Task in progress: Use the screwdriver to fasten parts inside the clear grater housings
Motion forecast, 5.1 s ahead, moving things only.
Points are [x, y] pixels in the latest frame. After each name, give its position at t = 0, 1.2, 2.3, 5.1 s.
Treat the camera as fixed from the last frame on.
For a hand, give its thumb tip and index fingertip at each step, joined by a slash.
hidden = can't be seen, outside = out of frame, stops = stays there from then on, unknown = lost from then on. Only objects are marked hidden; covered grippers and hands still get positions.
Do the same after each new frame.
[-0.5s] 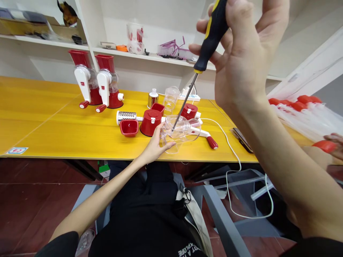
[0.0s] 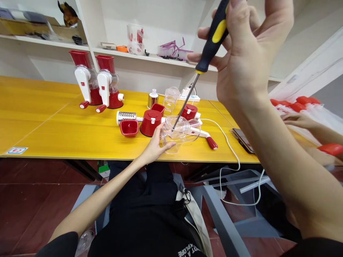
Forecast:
black and yellow screwdriver: [201, 69] [220, 60] [203, 68] hidden
right hand: outside outside [242, 10]/outside unknown

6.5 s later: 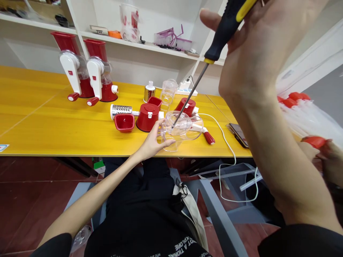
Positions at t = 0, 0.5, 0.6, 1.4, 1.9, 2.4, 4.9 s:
left hand: [176, 141]/[168, 120] [176, 141]/[168, 120] [176, 141]/[168, 120] [176, 141]/[167, 120] [176, 141]/[167, 120] [176, 141]/[167, 120] [185, 131]/[185, 107]

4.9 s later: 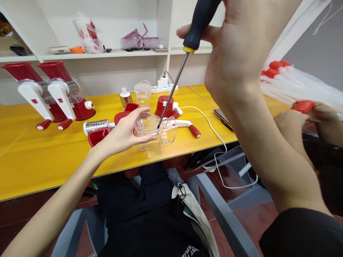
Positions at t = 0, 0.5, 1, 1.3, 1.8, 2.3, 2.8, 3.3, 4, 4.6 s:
black and yellow screwdriver: hidden hidden [182, 46] [191, 47] [188, 48] [184, 45] [180, 45] [185, 46] stops
left hand: [156, 137]/[152, 111] [156, 138]/[152, 112] [155, 138]/[152, 112] [156, 138]/[152, 112] [156, 138]/[159, 123] stops

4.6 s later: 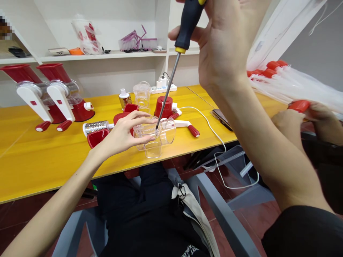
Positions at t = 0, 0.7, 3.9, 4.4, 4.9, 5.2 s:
black and yellow screwdriver: [181, 48] [174, 47] hidden hidden [213, 74] [215, 77]
left hand: [155, 138]/[157, 123] [155, 138]/[157, 124] [163, 142]/[153, 119] [165, 141]/[151, 119] [168, 140]/[150, 119] [168, 139]/[152, 118]

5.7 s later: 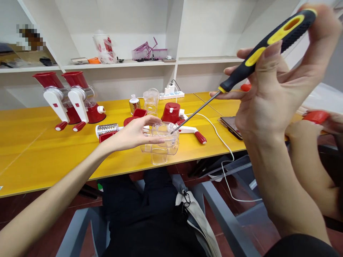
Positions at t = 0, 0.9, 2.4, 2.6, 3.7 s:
black and yellow screwdriver: [224, 88] [204, 61] [173, 56] [168, 60] [174, 58]
left hand: [166, 141]/[163, 124] [163, 142]/[162, 125] [163, 143]/[161, 126] [163, 143]/[161, 126] [174, 138]/[157, 123]
right hand: [269, 45]/[306, 13] outside [175, 4]/outside [168, 4]/outside [173, 2]/outside

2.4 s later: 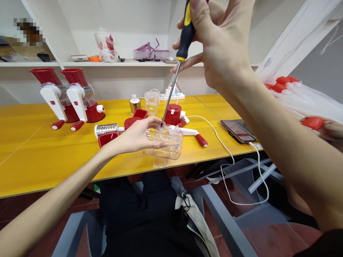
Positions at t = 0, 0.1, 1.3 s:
left hand: [167, 145]/[164, 128] [167, 145]/[164, 128] [178, 141]/[160, 125]

